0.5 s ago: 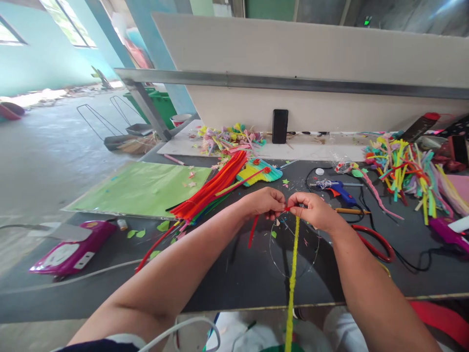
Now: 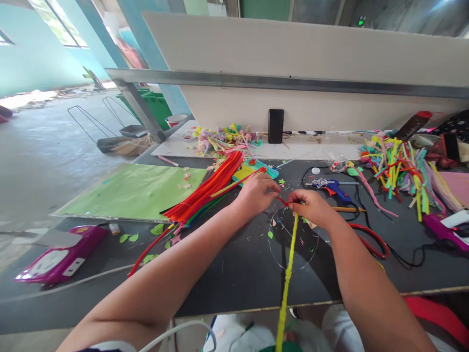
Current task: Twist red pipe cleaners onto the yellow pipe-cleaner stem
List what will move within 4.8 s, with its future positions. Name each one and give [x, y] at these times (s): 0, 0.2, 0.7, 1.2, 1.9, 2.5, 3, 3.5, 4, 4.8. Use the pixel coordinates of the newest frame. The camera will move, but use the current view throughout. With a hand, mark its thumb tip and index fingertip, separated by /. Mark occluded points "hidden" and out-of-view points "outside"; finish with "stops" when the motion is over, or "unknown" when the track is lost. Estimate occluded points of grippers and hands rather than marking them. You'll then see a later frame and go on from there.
yellow pipe-cleaner stem with wire hoop: [289, 268] [288, 266] [286, 266] [289, 267] [285, 264] [285, 266] [283, 262] [280, 257] [278, 258] [281, 248]
red pipe cleaner: [279, 198] [286, 202] [286, 203] [280, 217] [286, 210] [277, 216] [266, 187] [271, 179] [268, 181] [285, 190]
left hand: [279, 195]/[281, 193] [287, 206]/[287, 204] [285, 205]/[285, 206] [286, 210]/[285, 212] [286, 205]/[286, 206] [288, 206]/[285, 209] [285, 192]/[283, 209] [286, 202]/[285, 202] [286, 202]/[286, 204] [283, 191]/[280, 195]
right hand: [291, 206]/[289, 206] [291, 204]/[290, 204] [291, 204]/[289, 205] [292, 206]/[289, 206] [292, 204]/[291, 204] [291, 206]/[289, 206] [291, 202]/[289, 202] [293, 200]/[292, 201] [291, 201]/[289, 202] [308, 180]/[300, 185]

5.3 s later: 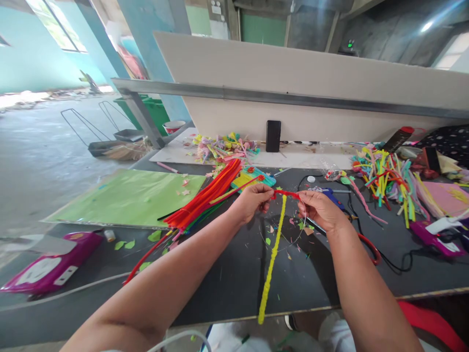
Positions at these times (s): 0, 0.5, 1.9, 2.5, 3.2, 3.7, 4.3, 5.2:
yellow pipe-cleaner stem with wire hoop: [276, 246] [283, 235] [283, 246] [282, 258] [282, 260] [290, 262] [289, 269] [284, 267]
red pipe cleaner: [278, 192] [278, 185] [275, 191] [280, 201] [279, 201] [282, 204] [284, 210] [283, 207]
left hand: [277, 192]/[273, 194] [268, 184]/[268, 188] [275, 195]/[276, 197] [283, 204]/[289, 202] [280, 205]/[285, 205] [282, 204]/[287, 202] [281, 209]/[287, 211] [286, 209]/[289, 210]
right hand: [301, 195]/[298, 199] [304, 190]/[298, 192] [300, 191]/[295, 187] [292, 204]/[291, 205] [291, 204]/[291, 206] [293, 205]/[291, 205] [293, 213]/[291, 211] [292, 209]/[291, 208]

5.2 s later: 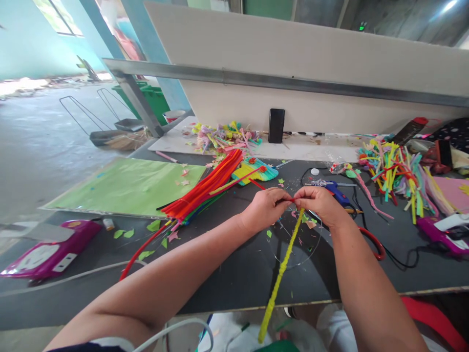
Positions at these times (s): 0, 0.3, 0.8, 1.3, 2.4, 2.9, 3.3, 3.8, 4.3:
red pipe cleaner: [286, 199] [289, 202] [283, 217] [289, 207] [304, 217] [288, 180] [304, 172] [305, 182] [289, 204]

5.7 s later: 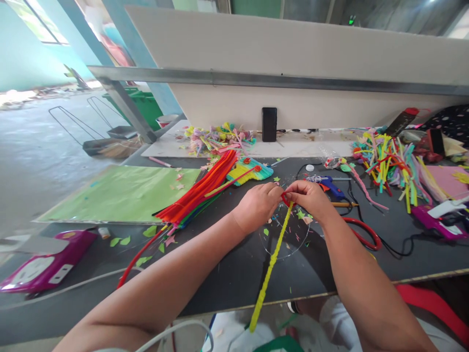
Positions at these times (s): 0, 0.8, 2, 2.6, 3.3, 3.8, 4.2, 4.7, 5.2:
red pipe cleaner: [285, 198] [278, 186] [298, 221] [306, 190] [307, 200] [297, 187] [301, 212] [284, 230] [296, 219]

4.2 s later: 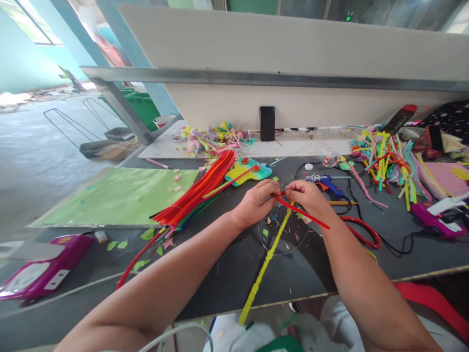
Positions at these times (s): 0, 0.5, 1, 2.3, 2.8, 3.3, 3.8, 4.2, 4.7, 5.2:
yellow pipe-cleaner stem with wire hoop: [272, 250] [275, 250] [278, 253] [282, 263] [281, 263] [282, 256] [286, 256] [286, 254] [283, 256] [285, 260]
red pipe cleaner: [300, 211] [283, 230] [295, 219] [291, 225] [295, 220] [293, 216] [294, 215] [294, 212] [287, 214] [293, 217]
left hand: [274, 198]/[281, 198] [273, 204]/[283, 205] [283, 197]/[280, 200] [285, 202]/[276, 208] [283, 198]/[278, 205] [275, 188]/[279, 199] [278, 207]/[275, 206] [279, 203]/[275, 203] [277, 195]/[275, 198] [277, 200]/[278, 197]
right hand: [284, 192]/[285, 195] [283, 197]/[283, 196] [285, 196]/[286, 191] [285, 206]/[290, 209] [286, 205]/[289, 207] [294, 183]/[287, 197] [288, 198]/[286, 198] [288, 194]/[285, 196] [288, 195]/[281, 189] [284, 200]/[281, 201]

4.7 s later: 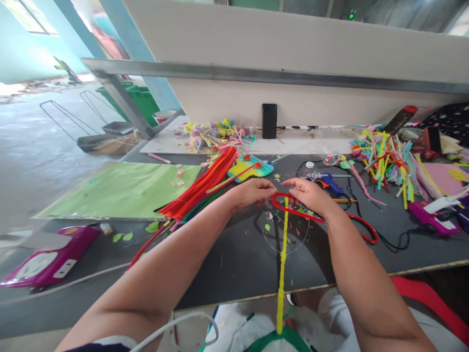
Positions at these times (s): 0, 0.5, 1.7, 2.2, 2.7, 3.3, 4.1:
yellow pipe-cleaner stem with wire hoop: [284, 249] [286, 254] [279, 255] [279, 253] [274, 245] [272, 246] [276, 247]
red pipe cleaner: [289, 210] [295, 213] [273, 181] [274, 182] [282, 177] [283, 175] [280, 170]
right hand: [290, 191]/[283, 185] [286, 196]/[282, 198] [286, 200]/[284, 199] [285, 200]/[285, 200] [289, 195]/[288, 195] stops

